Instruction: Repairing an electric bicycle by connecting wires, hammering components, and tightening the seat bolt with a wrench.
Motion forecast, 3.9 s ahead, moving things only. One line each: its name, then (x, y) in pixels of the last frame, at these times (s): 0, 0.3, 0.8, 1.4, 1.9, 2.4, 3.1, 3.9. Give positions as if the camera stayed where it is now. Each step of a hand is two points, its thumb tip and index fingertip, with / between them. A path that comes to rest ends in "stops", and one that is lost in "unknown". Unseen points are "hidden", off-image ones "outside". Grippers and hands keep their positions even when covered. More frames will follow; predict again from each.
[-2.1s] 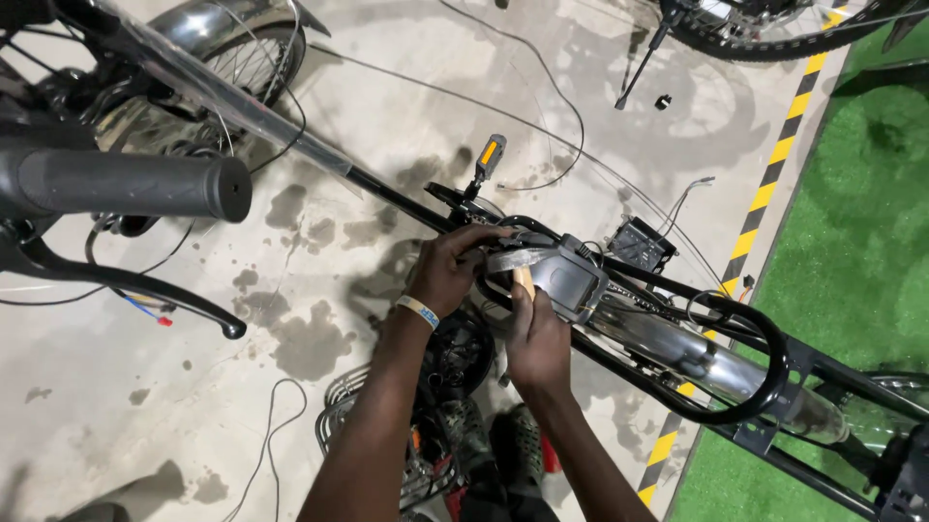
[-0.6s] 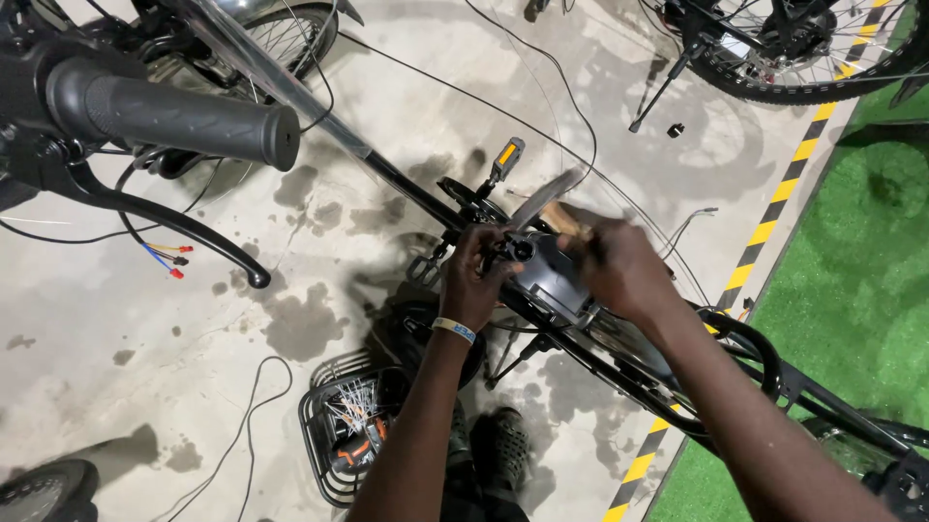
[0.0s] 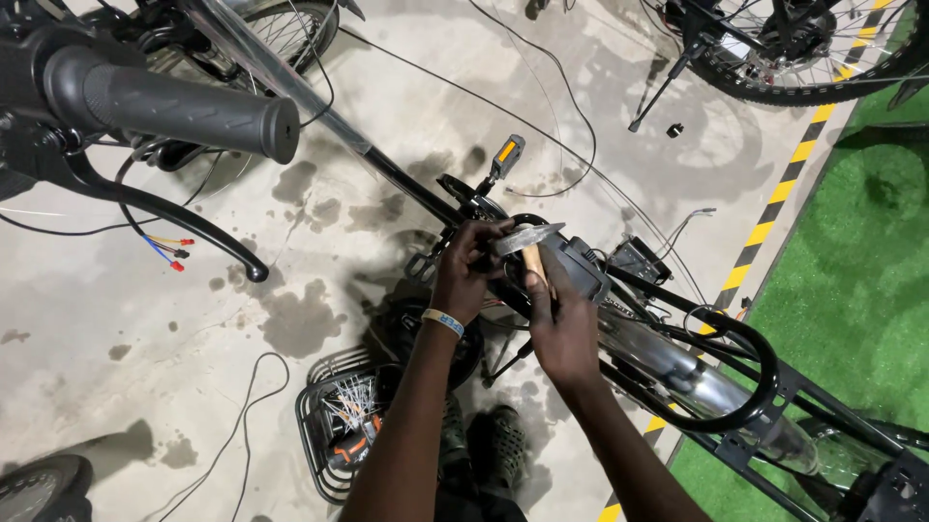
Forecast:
wooden-handled hammer with red grip: (533, 261) (525, 269) (537, 393) (549, 460) outside (455, 497) (346, 398) (321, 393)
black wire basket of tools: (350, 422) (350, 422) (350, 422) (350, 422) (350, 422) (350, 422) (377, 434) (348, 464)
left hand: (501, 251)/(500, 232) (501, 255)/(501, 232) (514, 352)/(527, 339) (483, 415)/(488, 409) outside/(524, 482) (438, 510)/(414, 483) (397, 479)/(388, 500) (312, 501)/(313, 499)
right hand: (530, 276)/(537, 245) (525, 286)/(532, 252) (537, 408)/(522, 390) (604, 516)/(609, 516) outside outside (356, 415)/(368, 430) (362, 407)/(368, 411)

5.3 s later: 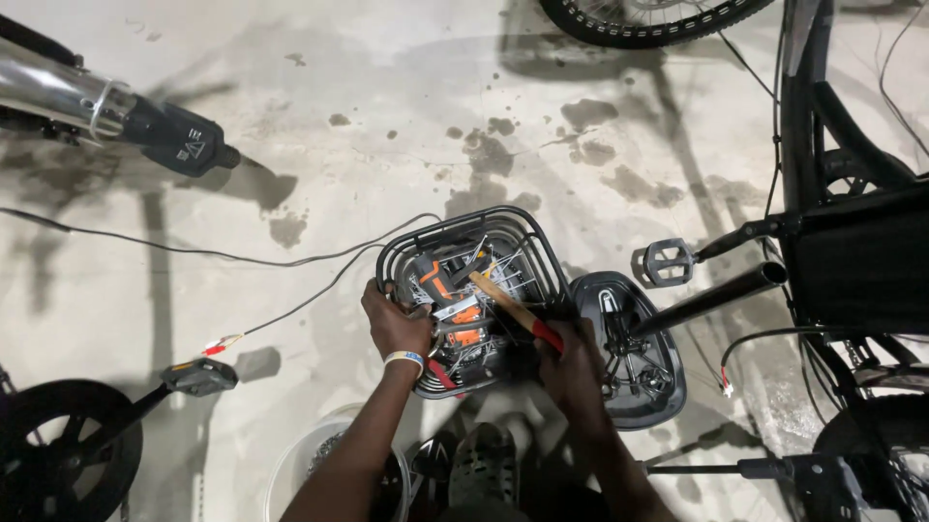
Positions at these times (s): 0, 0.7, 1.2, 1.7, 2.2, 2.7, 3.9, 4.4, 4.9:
wooden-handled hammer with red grip: (512, 307) (491, 320) (491, 320) (491, 320) (491, 320) hidden hidden hidden hidden
black wire basket of tools: (472, 300) (438, 271) (438, 271) (438, 271) (438, 271) (438, 271) (438, 271) (438, 271) hidden
black bicycle saddle with seat post: (627, 348) (600, 350) (681, 318) (631, 275) (728, 346) outside hidden hidden hidden
silver socket wrench with hex key: hidden hidden (385, 230) (536, 88) (668, 243) (675, 173) outside outside outside
left hand: (429, 310)/(376, 282) (441, 300)/(426, 275) (383, 230)/(379, 222) (590, 163)/(582, 152) (681, 269)/(702, 248) (698, 186)/(707, 193) outside outside outside
right hand: (534, 341)/(545, 327) (627, 325)/(608, 317) (608, 359)/(595, 355) (584, 358)/(592, 327) (691, 346)/(703, 305) outside unknown

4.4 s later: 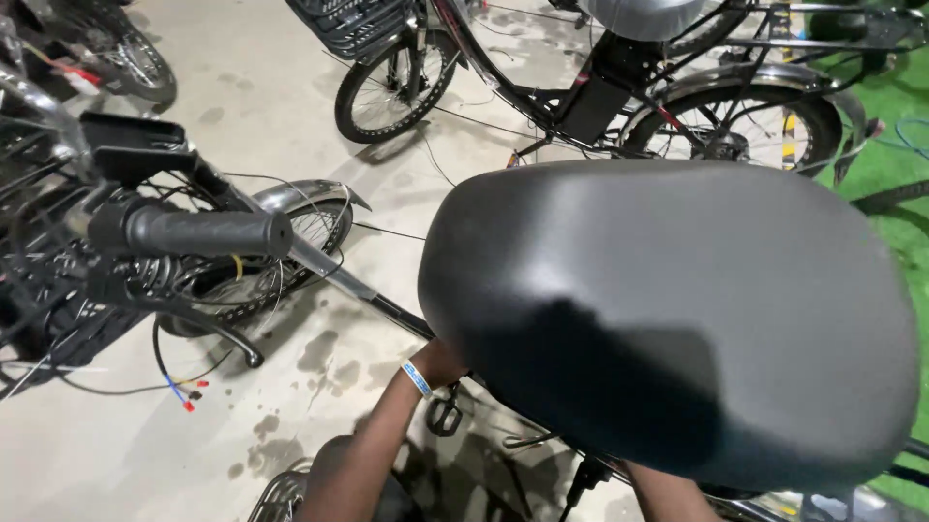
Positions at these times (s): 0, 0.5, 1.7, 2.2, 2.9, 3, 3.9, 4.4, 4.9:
black bicycle saddle with seat post: (671, 319) (651, 281) (536, 350) (523, 362) (493, 375) stops
silver socket wrench with hex key: (489, 311) (491, 316) (484, 328) (478, 349) (458, 425) (456, 429) (453, 423) (452, 404) (438, 441)
left hand: (487, 334)/(493, 328) (487, 322)/(509, 323) (489, 333)/(508, 326) (472, 334)/(500, 324) (487, 333)/(504, 329) (489, 330)/(508, 329) (495, 327)/(517, 325) (491, 329)/(518, 323) (489, 330)/(509, 327)
right hand: (555, 154)/(562, 151) (571, 338)/(580, 326) (490, 357)/(503, 356) (489, 385)/(491, 379) (474, 410)/(475, 394) (473, 413)/(473, 398) (458, 420)/(475, 395) (435, 420)/(467, 399) (462, 427)/(463, 414)

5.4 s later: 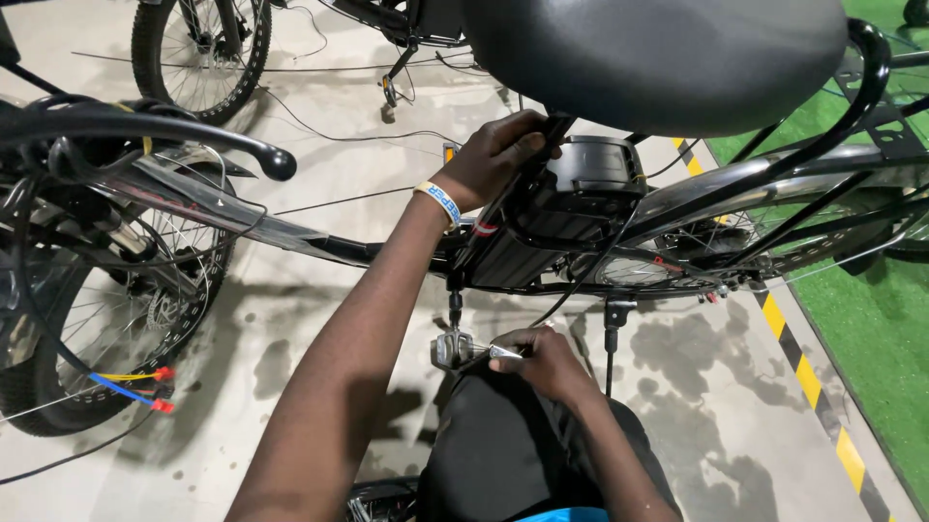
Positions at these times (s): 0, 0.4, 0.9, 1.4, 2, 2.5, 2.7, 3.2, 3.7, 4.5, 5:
silver socket wrench with hex key: (507, 352) (521, 352) (519, 388) (520, 355) (537, 359) (521, 375) (526, 362) (525, 379) (512, 411) (516, 420) (539, 376)
right hand: (494, 368)/(495, 349) (504, 357)/(530, 348) (521, 403)/(526, 391) (520, 369)/(531, 373) (516, 352)/(524, 330) (517, 357)/(517, 333) (524, 361)/(523, 335) (522, 362)/(531, 333) (522, 362)/(512, 355) (532, 363)/(526, 376) (540, 321)/(513, 318)

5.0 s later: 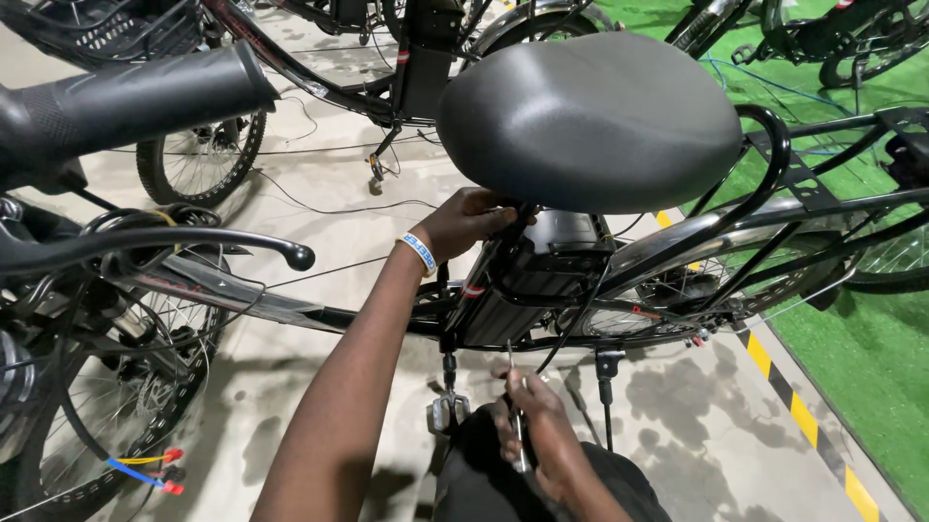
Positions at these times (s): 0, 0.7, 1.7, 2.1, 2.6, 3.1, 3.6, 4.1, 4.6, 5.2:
silver socket wrench with hex key: (518, 428) (505, 280) (489, 286) (491, 300) (498, 304) (490, 298) (501, 317) (494, 287) (491, 280) (494, 310)
right hand: (516, 374)/(491, 373) (499, 271)/(500, 302) (499, 275)/(483, 287) (499, 289)/(499, 307) (502, 289)/(499, 309) (496, 278)/(475, 286) (510, 285)/(476, 296) (495, 279)/(490, 291) (493, 284)/(496, 307) (505, 285)/(496, 288)

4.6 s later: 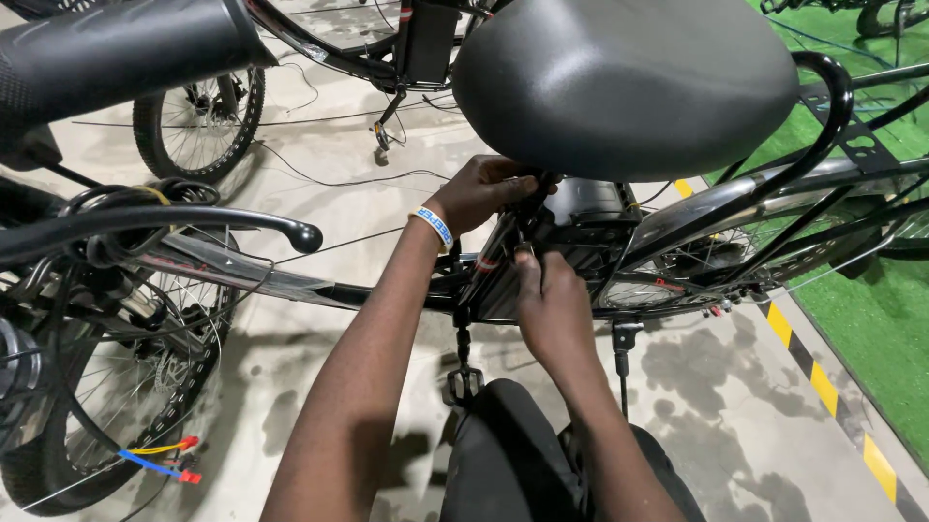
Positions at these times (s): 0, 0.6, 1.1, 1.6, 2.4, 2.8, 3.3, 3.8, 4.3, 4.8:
silver socket wrench with hex key: (523, 254) (526, 286) (532, 287) (530, 276) (526, 290) (546, 269) (543, 280) (542, 287) (552, 278) (532, 263)
right hand: (525, 258)/(527, 282) (538, 259)/(528, 262) (533, 259)/(550, 284) (537, 252)/(535, 271) (527, 247)/(530, 254) (557, 247)/(553, 273) (550, 243)/(544, 277) (546, 257)/(515, 247) (551, 246)/(528, 257) (495, 270)/(540, 261)

